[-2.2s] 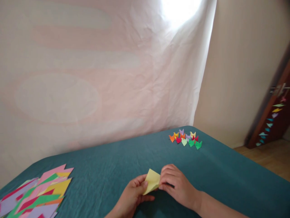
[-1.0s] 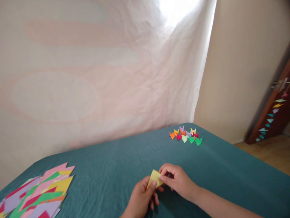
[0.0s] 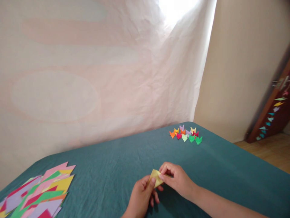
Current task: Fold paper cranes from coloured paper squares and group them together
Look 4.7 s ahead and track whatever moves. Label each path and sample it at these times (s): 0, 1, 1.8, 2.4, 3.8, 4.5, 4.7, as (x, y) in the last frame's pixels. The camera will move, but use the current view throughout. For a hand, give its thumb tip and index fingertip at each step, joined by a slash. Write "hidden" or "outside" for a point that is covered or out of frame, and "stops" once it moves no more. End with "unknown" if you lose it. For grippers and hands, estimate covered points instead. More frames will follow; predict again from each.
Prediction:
pale yellow paper square: (156, 178) (147, 174) (151, 180) (147, 174) (146, 178) (144, 181) (146, 182)
left hand: (157, 177)/(161, 185) (149, 171)/(152, 177) (150, 175)/(151, 191) (144, 176)/(149, 177) (138, 198)/(148, 183) (133, 198)/(147, 183) (132, 199)/(147, 183)
right hand: (161, 176)/(163, 179) (151, 168)/(145, 164) (149, 171)/(148, 174) (148, 174)/(148, 177) (152, 187)/(144, 183) (153, 186)/(147, 184) (157, 185)/(151, 182)

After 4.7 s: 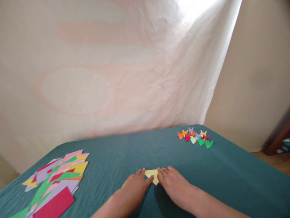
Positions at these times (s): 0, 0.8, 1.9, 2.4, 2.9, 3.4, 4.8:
pale yellow paper square: (153, 176) (155, 176) (155, 171) (152, 166) (157, 174) (155, 181) (153, 169)
left hand: (141, 188)/(155, 177) (138, 183)/(148, 171) (148, 168)/(149, 174) (152, 166)/(151, 168) (144, 178)/(158, 168) (152, 169)/(154, 159) (157, 174)/(161, 171)
right hand: (164, 180)/(158, 176) (170, 175)/(168, 177) (166, 164)/(162, 163) (159, 173)/(155, 174) (161, 173)/(155, 174) (159, 178)/(156, 183) (158, 174)/(160, 175)

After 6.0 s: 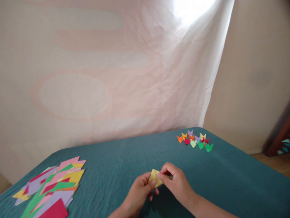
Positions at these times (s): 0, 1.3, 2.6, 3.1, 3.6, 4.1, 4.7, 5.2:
pale yellow paper square: (155, 179) (157, 182) (155, 181) (153, 185) (154, 188) stops
left hand: (160, 179)/(162, 183) (156, 184)/(158, 181) (150, 183)/(151, 187) (148, 201)/(156, 203) (153, 203)/(162, 201) (149, 203)/(163, 202) (140, 206)/(156, 198) (137, 202)/(155, 190)
right hand: (161, 175)/(164, 179) (159, 175)/(159, 178) (159, 185)/(158, 192) (158, 196)/(160, 200) (161, 197)/(160, 199) (161, 195)/(158, 197) (170, 192)/(167, 194) (172, 187)/(170, 192)

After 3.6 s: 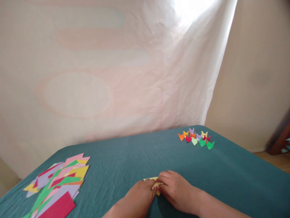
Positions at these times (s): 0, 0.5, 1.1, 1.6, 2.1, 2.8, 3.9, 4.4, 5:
left hand: (154, 196)/(163, 195) (150, 196)/(164, 196) (142, 199)/(158, 192) (139, 195)/(156, 184) (150, 186)/(154, 174) (150, 175)/(150, 162) (150, 182)/(147, 186) (147, 186)/(145, 184) (138, 184)/(146, 179)
right hand: (162, 191)/(161, 193) (162, 190)/(159, 191) (170, 187)/(168, 189) (173, 182)/(171, 186) (171, 182)/(164, 177) (163, 172)/(160, 168) (161, 177)/(156, 170) (159, 195)/(158, 189) (167, 169)/(169, 176)

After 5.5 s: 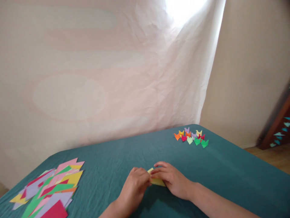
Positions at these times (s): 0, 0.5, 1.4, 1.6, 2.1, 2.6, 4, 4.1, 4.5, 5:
pale yellow paper square: (156, 179) (155, 179) (148, 177) (147, 176) (148, 178) (152, 176) (152, 167) (151, 165) (150, 160) (151, 156)
left hand: (150, 182)/(152, 187) (144, 178)/(149, 181) (144, 181)/(142, 188) (145, 183)/(142, 186) (139, 192)/(140, 188) (145, 181)/(147, 181) (146, 171)/(148, 169) (143, 164)/(147, 166) (150, 158)/(150, 154) (149, 157)/(152, 155)
right hand: (161, 178)/(151, 180) (160, 176)/(153, 176) (155, 186)/(150, 182) (153, 197)/(148, 188) (159, 180)/(159, 180) (161, 180)/(155, 173) (158, 172)/(155, 171) (157, 174)/(154, 169) (155, 164)/(153, 163) (155, 157)/(157, 159)

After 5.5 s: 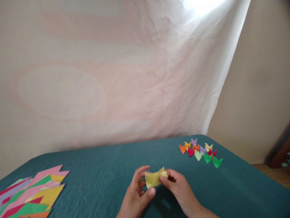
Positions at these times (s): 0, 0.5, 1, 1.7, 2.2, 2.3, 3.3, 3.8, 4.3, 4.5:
pale yellow paper square: (155, 179) (154, 182) (154, 182) (154, 182) (154, 182) (154, 182) (153, 184) (153, 184) (153, 190) (153, 188)
left hand: (153, 187)/(150, 169) (151, 181)/(148, 188) (153, 182)/(147, 191) (151, 181)/(144, 190) (152, 181)/(144, 190) (152, 181)/(144, 190) (151, 181)/(151, 177) (150, 181)/(150, 178) (155, 187)/(158, 191) (154, 186)/(157, 187)
right hand: (161, 177)/(162, 182) (161, 183)/(156, 188) (162, 180)/(164, 187) (161, 179)/(167, 188) (161, 179)/(169, 187) (162, 179)/(169, 187) (160, 181)/(156, 175) (161, 181)/(158, 174) (160, 182)/(156, 175) (161, 180)/(155, 175)

